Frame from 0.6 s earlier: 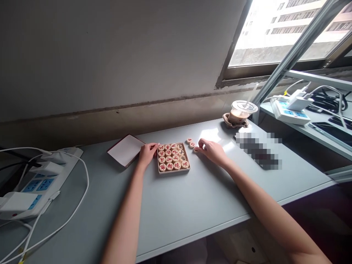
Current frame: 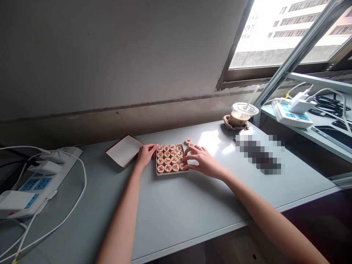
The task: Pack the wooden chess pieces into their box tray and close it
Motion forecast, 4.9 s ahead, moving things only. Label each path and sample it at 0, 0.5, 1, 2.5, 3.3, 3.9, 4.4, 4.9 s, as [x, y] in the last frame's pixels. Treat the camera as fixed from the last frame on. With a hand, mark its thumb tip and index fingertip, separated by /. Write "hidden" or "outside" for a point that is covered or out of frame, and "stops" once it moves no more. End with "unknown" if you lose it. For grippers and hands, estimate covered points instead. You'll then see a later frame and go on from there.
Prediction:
round wooden chess piece, red character: [210, 147] [225, 144] stops
round wooden chess piece, red character: [184, 166] [199, 160] hidden [234, 152] stops
round wooden chess piece, red character: [172, 148] [172, 148] [172, 148] [172, 147] [215, 137] stops
round wooden chess piece, red character: [173, 153] [173, 153] [173, 153] [173, 153] [172, 154] [195, 147] [214, 142] [214, 142]
round wooden chess piece, red character: [174, 160] [174, 160] [174, 160] [174, 160] [174, 160] [174, 160] [177, 158] [218, 147]
right hand: [185, 166]/[183, 162] [197, 156]/[198, 153] [190, 149]/[188, 139] [175, 149]/[172, 145] [178, 156]/[168, 154] [210, 143]/[200, 139] [179, 159]/[176, 155] [186, 160]/[180, 154]

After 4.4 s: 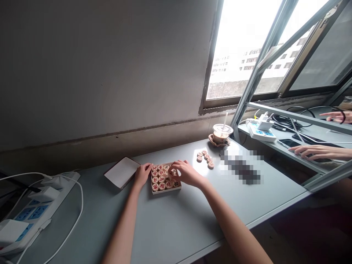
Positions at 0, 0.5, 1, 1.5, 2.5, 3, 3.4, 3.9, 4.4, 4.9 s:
round wooden chess piece, red character: [170, 176] [203, 163] hidden hidden hidden hidden hidden hidden hidden hidden
round wooden chess piece, red character: [169, 185] [172, 180] [187, 169] hidden hidden hidden hidden hidden hidden hidden
round wooden chess piece, red character: [161, 172] [161, 172] [161, 172] [161, 172] [161, 172] [161, 172] [162, 174] [198, 160] [197, 160] hidden
round wooden chess piece, red character: [162, 179] [162, 179] [162, 179] [162, 179] [162, 179] [162, 179] [162, 179] [162, 179] [163, 180] [201, 164]
right hand: [172, 176]/[170, 173] [178, 177]/[172, 172] [186, 171]/[184, 171] [187, 163]/[182, 154] [163, 169]/[160, 167] [195, 158]/[193, 150] [163, 176]/[159, 173] [197, 159]/[195, 156] [166, 182]/[162, 179] [202, 162]/[200, 163]

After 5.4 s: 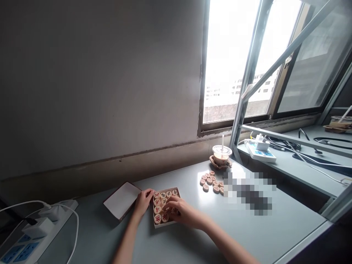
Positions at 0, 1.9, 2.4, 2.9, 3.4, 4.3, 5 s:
round wooden chess piece, red character: [157, 196] [157, 196] [157, 196] [157, 196] [158, 198] [200, 186] hidden
round wooden chess piece, red character: [157, 202] [157, 202] [157, 202] [157, 202] [157, 202] [157, 202] [172, 194]
left hand: [155, 189]/[156, 195] [153, 190]/[155, 195] [153, 191]/[154, 194] [153, 192]/[154, 195] [155, 194]/[156, 199] [155, 201]/[158, 195] [155, 201]/[157, 198]

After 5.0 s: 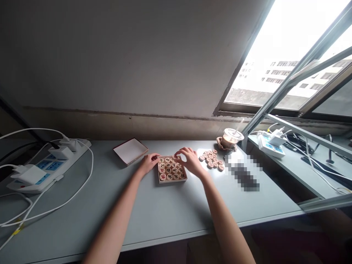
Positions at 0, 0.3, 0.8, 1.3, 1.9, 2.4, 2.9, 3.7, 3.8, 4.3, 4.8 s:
round wooden chess piece, red character: [178, 158] [201, 161] [201, 160] [201, 160] hidden hidden hidden hidden hidden hidden hidden
round wooden chess piece, red character: [162, 170] [162, 170] [163, 171] [169, 167] hidden hidden hidden hidden hidden hidden hidden
round wooden chess piece, red character: [163, 177] [163, 177] [163, 177] [163, 177] [163, 177] [164, 178] [200, 171] hidden hidden hidden hidden
right hand: [176, 159]/[176, 157] [204, 162]/[206, 160] [164, 174]/[158, 170] [169, 170]/[169, 166] [190, 164]/[186, 160] [163, 180]/[163, 176] [201, 168]/[200, 169] [189, 158]/[187, 150] [179, 162]/[176, 158] [178, 161]/[179, 159] [179, 158]/[178, 160]

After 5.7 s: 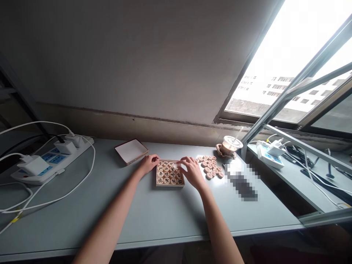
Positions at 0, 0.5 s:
round wooden chess piece, black character: [179, 165] [188, 163]
right hand: [180, 165]/[178, 164] [186, 162]/[187, 159]

